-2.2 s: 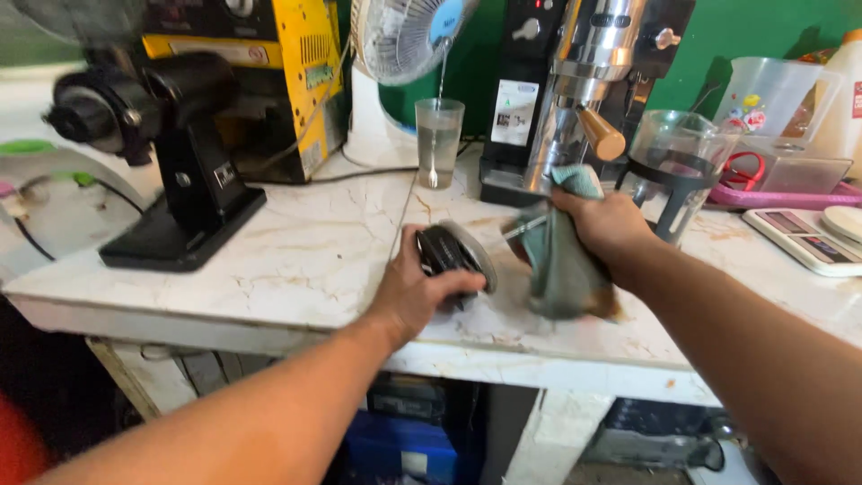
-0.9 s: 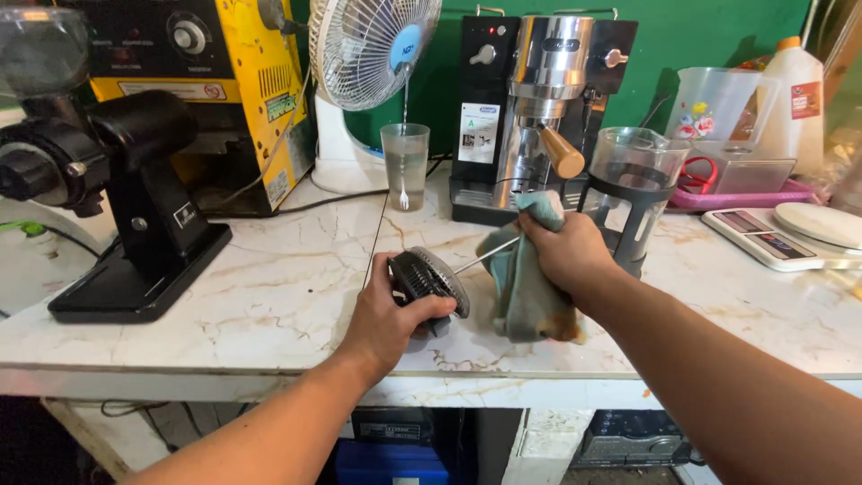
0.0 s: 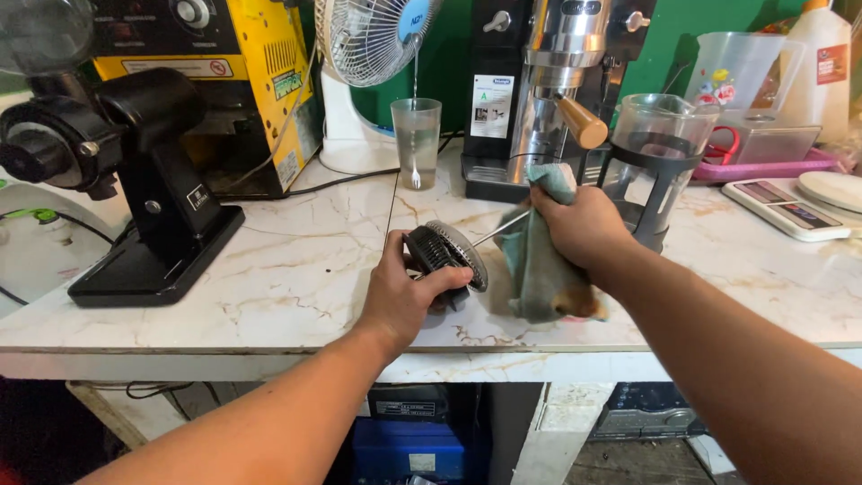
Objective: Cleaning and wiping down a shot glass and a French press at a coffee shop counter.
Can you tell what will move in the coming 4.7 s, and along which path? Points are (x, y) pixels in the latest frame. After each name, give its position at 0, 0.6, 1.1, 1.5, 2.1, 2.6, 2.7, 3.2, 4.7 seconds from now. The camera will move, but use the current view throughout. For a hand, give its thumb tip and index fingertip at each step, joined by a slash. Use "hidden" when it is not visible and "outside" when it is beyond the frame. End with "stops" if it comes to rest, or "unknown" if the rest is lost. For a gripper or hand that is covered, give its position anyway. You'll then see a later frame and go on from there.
French press plunger with black lid: (450, 255) (453, 262) (460, 265) (455, 260) (452, 256) (441, 250) (436, 244) (434, 260) (435, 242)
stained teal cloth: (544, 256) (541, 257) (553, 272) (539, 276) (541, 273) (533, 273) (535, 267) (545, 288) (515, 274)
left hand: (462, 271)/(430, 247) (468, 279)/(433, 248) (474, 289)/(435, 249) (469, 281)/(434, 249) (472, 282)/(436, 246) (463, 270)/(427, 235) (463, 274)/(424, 235) (453, 273)/(420, 236) (415, 227)/(419, 236)
right hand: (524, 196)/(539, 214) (554, 194)/(546, 205) (557, 201)/(540, 217) (558, 206)/(538, 226) (564, 214)/(540, 225) (562, 215)/(537, 224) (558, 214)/(535, 226) (562, 227)/(537, 248) (552, 215)/(534, 231)

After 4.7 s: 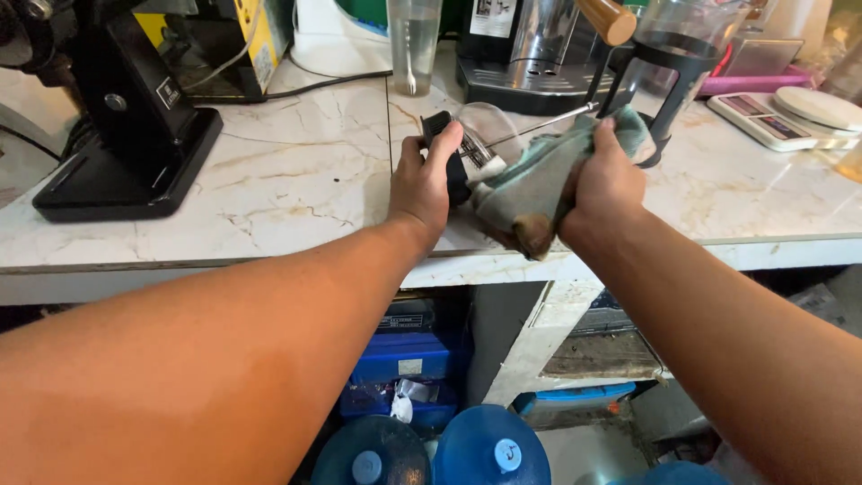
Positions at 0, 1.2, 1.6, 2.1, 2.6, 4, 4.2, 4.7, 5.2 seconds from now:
French press plunger with black lid: (474, 145) (445, 149) (500, 153) (535, 170) stops
stained teal cloth: (545, 182) (619, 250) (605, 253) (643, 233) (758, 210) (666, 40) (564, 40) (367, 212) (407, 327)
glass French press carafe with black frame: (669, 74) (669, 74) (669, 74) (669, 74) (666, 66) outside outside (274, 13) (273, 155)
left hand: (455, 128)/(444, 143) (468, 140)/(406, 136) (523, 188)/(443, 120) (530, 161)/(472, 117) (699, 90)/(649, 78) outside outside outside/(205, 12) (299, 149)/(249, 169)
right hand: (594, 118)/(566, 138) (687, 201)/(637, 191) (663, 199)/(626, 203) (701, 168)/(656, 171) (834, 168)/(791, 145) outside outside (419, 117)/(335, 128) (466, 222)/(356, 278)

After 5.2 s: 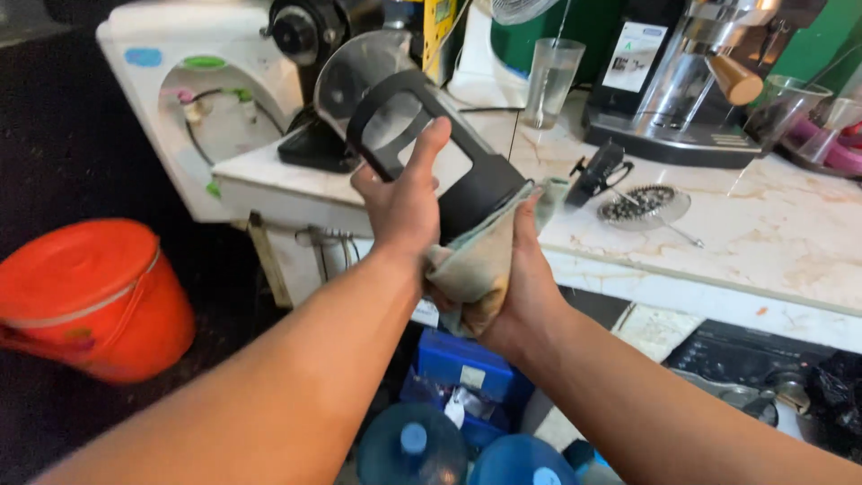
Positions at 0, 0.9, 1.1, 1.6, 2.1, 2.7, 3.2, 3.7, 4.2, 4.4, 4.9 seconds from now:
stained teal cloth: (478, 263) outside (720, 480) outside outside outside outside outside outside outside outside
glass French press carafe with black frame: (418, 139) (588, 326) (618, 332) (652, 409) (652, 461) outside outside outside outside outside outside
left hand: (440, 124)/(402, 142) (656, 328)/(508, 330) (691, 340)/(538, 338) (696, 386)/(657, 370) (660, 402)/(718, 439) (705, 483)/(589, 435) outside/(702, 449) outside (756, 480)/(699, 460) outside (714, 483)/outside
right hand: (538, 193)/(452, 221) (754, 427)/(640, 428) (825, 438)/(706, 408) outside/(780, 449) outside/(743, 483) outside outside outside outside outside outside

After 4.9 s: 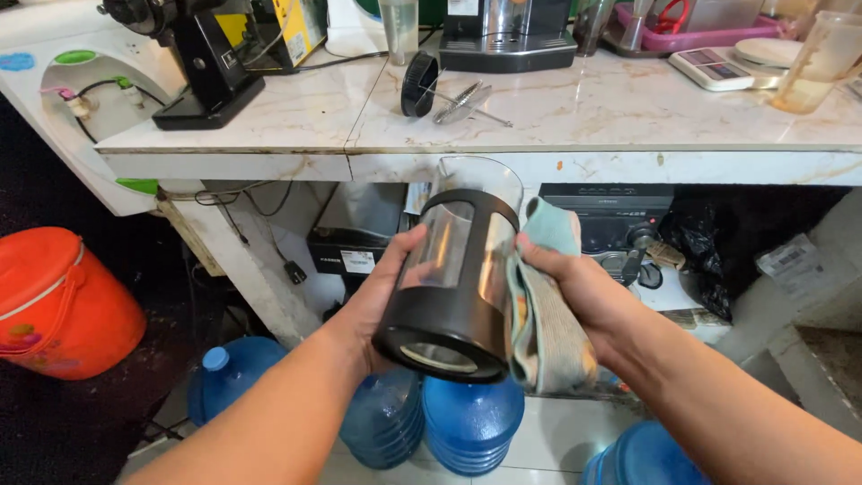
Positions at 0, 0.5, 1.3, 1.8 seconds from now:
stained teal cloth: (545, 307) (517, 319) (506, 353) (500, 364)
glass French press carafe with black frame: (457, 272) (457, 282) (435, 284) (430, 311)
left hand: (419, 222)/(478, 256) (478, 286)/(461, 273) (454, 273)/(453, 269) (448, 293)/(440, 291)
right hand: (521, 240)/(497, 259) (512, 248)/(503, 254) (473, 283)/(484, 267) (466, 314)/(489, 267)

